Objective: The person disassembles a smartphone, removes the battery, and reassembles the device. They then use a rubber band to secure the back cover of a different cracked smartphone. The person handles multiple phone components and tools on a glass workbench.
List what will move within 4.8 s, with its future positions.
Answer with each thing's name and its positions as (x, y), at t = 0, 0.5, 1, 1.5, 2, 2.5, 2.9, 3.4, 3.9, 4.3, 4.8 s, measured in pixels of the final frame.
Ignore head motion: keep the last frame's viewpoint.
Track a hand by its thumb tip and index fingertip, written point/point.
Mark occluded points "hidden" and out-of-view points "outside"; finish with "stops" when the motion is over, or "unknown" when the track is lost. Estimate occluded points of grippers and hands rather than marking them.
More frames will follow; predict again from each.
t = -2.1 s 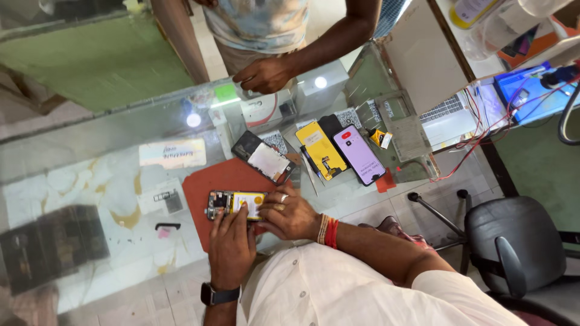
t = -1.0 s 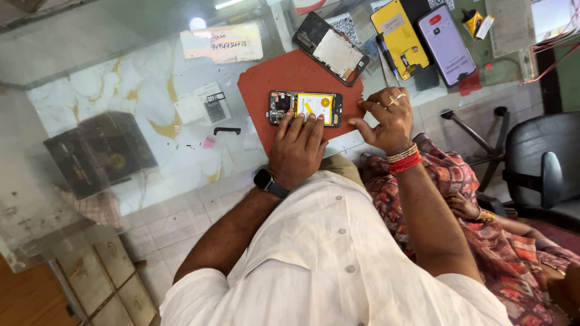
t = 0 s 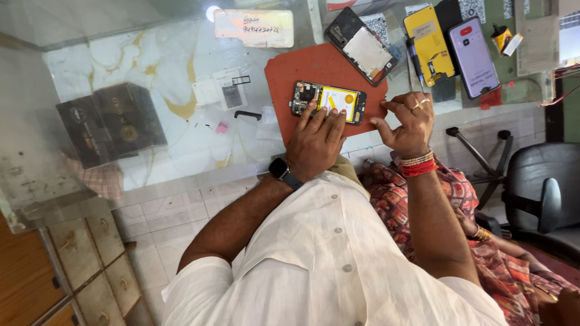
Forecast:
opened smartphone with yellow battery: (328, 102) (330, 102) (328, 103) (327, 102) (326, 100) (326, 100) (327, 100) (329, 99) (337, 97) (333, 91) (333, 91)
black phone back frame with silver patch: (361, 46) (361, 46) (361, 46) (361, 46) (361, 46) (361, 46) (361, 46) (356, 41) (355, 42) (341, 106) (252, 169)
left hand: (343, 137)/(344, 111) (344, 136)/(345, 110) (349, 141)/(350, 108) (351, 144)/(346, 106) (348, 142)/(349, 102) (349, 140)/(345, 101) (348, 143)/(346, 102) (353, 128)/(348, 94) (348, 113)/(346, 99) (328, 149)/(303, 99) (229, 201)/(210, 139)
right hand: (366, 118)/(384, 106) (368, 117)/(385, 105) (368, 117)/(385, 105) (368, 116)/(385, 105) (366, 116)/(383, 104) (367, 115)/(382, 108) (379, 103)/(388, 107) (358, 70)/(384, 32) (375, 67)/(388, 27) (387, 84)/(339, 109) (269, 141)/(260, 155)

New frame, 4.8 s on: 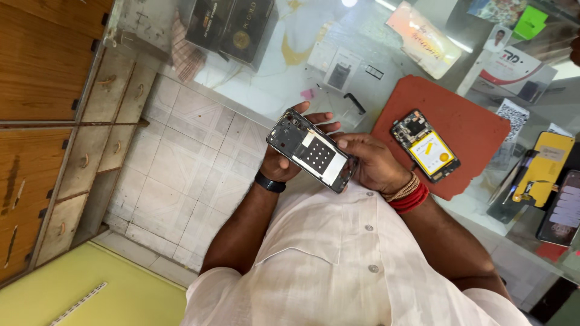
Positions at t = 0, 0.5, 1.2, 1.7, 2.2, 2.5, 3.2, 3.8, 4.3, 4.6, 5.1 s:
black phone back frame with silver patch: (311, 151) (263, 103) (272, 102) (326, 112) (401, 154) (417, 178) (374, 137) (361, 151) (360, 152) (365, 153) (369, 157)
left hand: (286, 163)/(308, 104) (244, 110)/(252, 66) (252, 112)/(266, 63) (304, 128)/(321, 67) (370, 112)/(401, 126) (403, 133)/(434, 169) (374, 118)/(396, 113) (366, 140)/(373, 127) (348, 141)/(365, 122) (355, 140)/(365, 121) (363, 140)/(372, 128)
right hand: (344, 142)/(325, 146) (322, 86)/(322, 85) (329, 84)/(334, 81) (371, 130)/(368, 127) (448, 149)/(447, 150) (462, 150)/(457, 151) (456, 114)/(454, 113) (406, 151)/(401, 149) (404, 153)/(398, 152) (390, 156)/(391, 155) (386, 163)/(386, 161)

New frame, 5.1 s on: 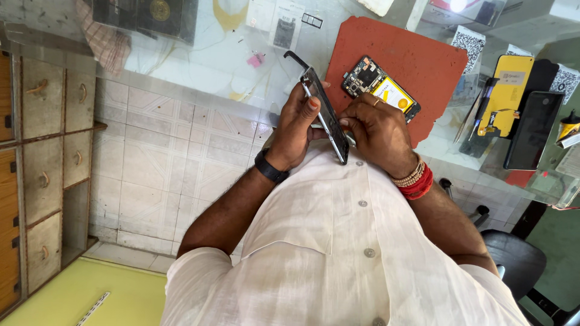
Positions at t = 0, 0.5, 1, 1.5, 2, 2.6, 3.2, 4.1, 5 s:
black phone back frame with silver patch: (324, 116) (326, 116) (324, 118) (324, 119) (328, 120) (288, 112) (215, 98) (280, 87) (304, 92)
left hand: (313, 99)/(325, 83) (317, 98)/(327, 85) (310, 99)/(325, 86) (309, 102)/(324, 87) (315, 109)/(326, 87) (259, 105)/(281, 81) (176, 97)/(204, 67) (261, 85)/(273, 54) (293, 96)/(296, 60)
right hand: (346, 119)/(345, 117) (342, 123)/(343, 122) (343, 125)/(345, 120) (345, 123)/(344, 123) (346, 122)/(344, 122) (320, 107)/(321, 107) (248, 36)/(248, 36) (302, 83)/(306, 81) (322, 88)/(325, 87)

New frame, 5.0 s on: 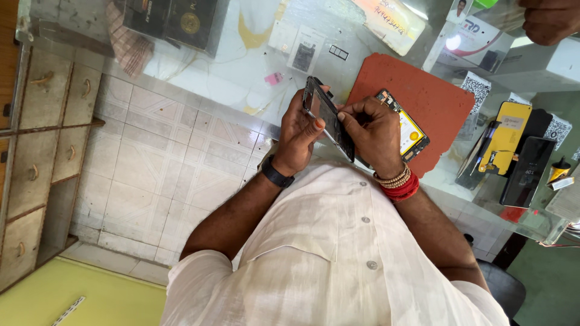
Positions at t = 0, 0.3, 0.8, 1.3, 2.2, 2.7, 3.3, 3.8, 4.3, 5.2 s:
black phone back frame with silver patch: (329, 120) (329, 121) (321, 117) (330, 121) (349, 111) (349, 128) (371, 125) (360, 108) (358, 105) (394, 165)
left hand: (321, 123)/(323, 89) (316, 127)/(314, 88) (300, 112)/(314, 80) (310, 114)/(327, 87) (325, 100)/(348, 76) (325, 127)/(343, 97) (346, 123)/(365, 92) (339, 101)/(362, 75) (338, 96)/(362, 73) (368, 87)/(410, 131)
right hand: (342, 116)/(345, 116) (343, 118)/(339, 116) (340, 112)/(340, 109) (375, 118)/(375, 123) (440, 158)/(438, 160) (507, 163)/(543, 135) (409, 176)/(408, 182) (379, 159)/(382, 132) (363, 154)/(388, 121) (446, 188)/(444, 133)

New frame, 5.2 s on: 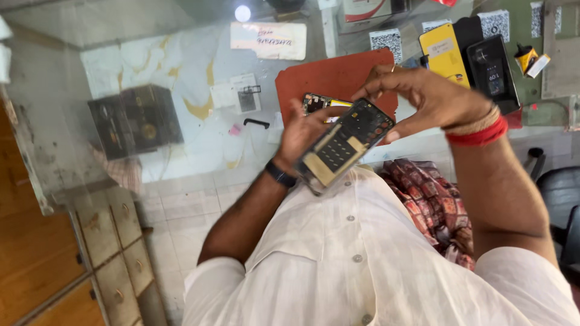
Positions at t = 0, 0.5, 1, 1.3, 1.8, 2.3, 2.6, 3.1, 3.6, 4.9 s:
black phone back frame with silver patch: (344, 147) (364, 152) (323, 143) (299, 148) (310, 158) (326, 169) (325, 171) (342, 155) (353, 160) (244, 136)
red and white packet: outside outside outside outside outside outside outside outside outside (465, 3)
left hand: (291, 97)/(348, 109) (333, 91)/(395, 110) (284, 98)/(338, 87) (255, 114)/(300, 93) (263, 134)/(306, 106) (277, 158)/(310, 121) (275, 165)/(304, 124) (294, 140)/(326, 103) (305, 148)/(334, 111) (188, 123)/(224, 91)
right hand: (388, 144)/(357, 101) (396, 132)/(347, 106) (359, 102)/(351, 80) (360, 112)/(357, 106) (424, 92)/(430, 95) outside outside outside outside (392, 116)/(396, 116)

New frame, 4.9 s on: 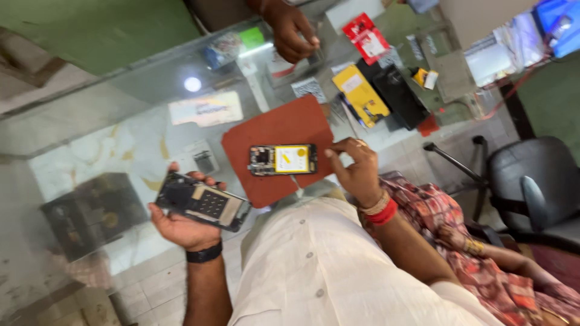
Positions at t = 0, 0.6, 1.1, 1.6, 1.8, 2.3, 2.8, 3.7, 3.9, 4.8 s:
opened smartphone with yellow battery: (284, 159) (286, 161) (286, 159) (289, 159) (289, 163) (293, 161) (305, 147) (306, 149) (310, 142) (288, 141)
black phone back frame with silver patch: (203, 202) (195, 189) (196, 192) (195, 195) (195, 195) (201, 191) (206, 186) (225, 180) (231, 174) (263, 145)
left hand: (145, 205)/(175, 166) (140, 195)/(176, 159) (144, 201)/(178, 167) (142, 206)/(176, 169) (142, 207)/(174, 171) (150, 200)/(181, 163) (153, 188)/(184, 153) (174, 178)/(211, 146) (181, 168)/(219, 137) (225, 128)/(261, 105)
right hand: (329, 149)/(332, 149) (295, 170)/(294, 143) (292, 176)/(289, 144) (293, 176)/(297, 146) (295, 172)/(295, 148) (299, 165)/(300, 155) (310, 151)/(284, 150) (303, 154)/(303, 140) (309, 152)/(309, 137) (293, 146)/(298, 132)

